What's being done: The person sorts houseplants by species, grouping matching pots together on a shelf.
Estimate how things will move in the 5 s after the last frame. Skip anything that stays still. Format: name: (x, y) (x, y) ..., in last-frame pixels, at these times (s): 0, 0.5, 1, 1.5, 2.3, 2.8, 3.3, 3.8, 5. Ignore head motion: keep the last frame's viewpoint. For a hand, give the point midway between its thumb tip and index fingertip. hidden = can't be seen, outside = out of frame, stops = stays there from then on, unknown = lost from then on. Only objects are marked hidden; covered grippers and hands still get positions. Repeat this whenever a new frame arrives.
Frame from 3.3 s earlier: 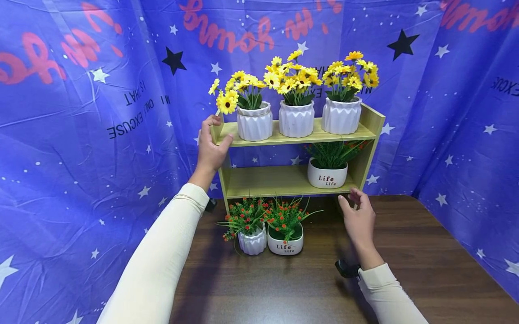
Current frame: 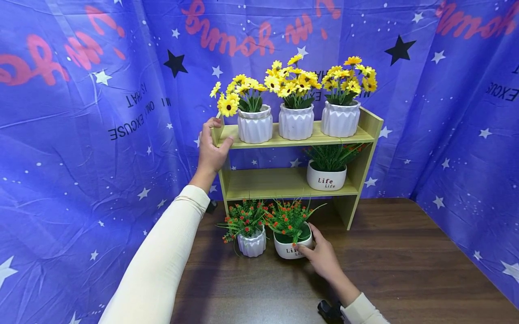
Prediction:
orange-flowered plant in white oval 'Life' pot: (291, 233) (301, 224) (297, 191) (287, 178) (284, 171) (288, 170) stops
right hand: (301, 235) (313, 225) (310, 194) (297, 181) (294, 168) (300, 169) (299, 190) (270, 226) (254, 236)

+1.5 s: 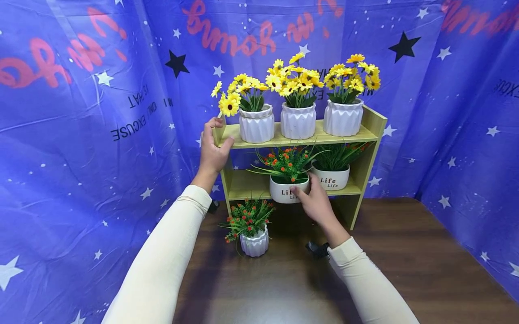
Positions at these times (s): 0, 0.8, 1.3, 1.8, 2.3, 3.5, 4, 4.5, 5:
right hand: (299, 181) (296, 168) (302, 168) (302, 190) (272, 226) (257, 235) stops

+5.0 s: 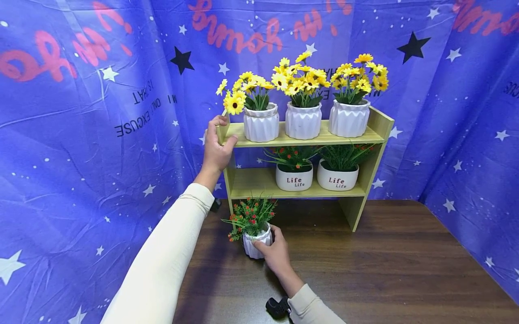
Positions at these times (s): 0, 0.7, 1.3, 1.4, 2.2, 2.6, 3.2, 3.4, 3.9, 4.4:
orange-flowered plant in white ribbed pot: (255, 230) (254, 232) (255, 232) (255, 232) (257, 215) (257, 195) (255, 183) (254, 180) (253, 175) (253, 171)
right hand: (261, 236) (259, 240) (258, 237) (259, 236) (260, 222) (260, 203) (259, 188) (258, 184) (256, 177) (255, 172)

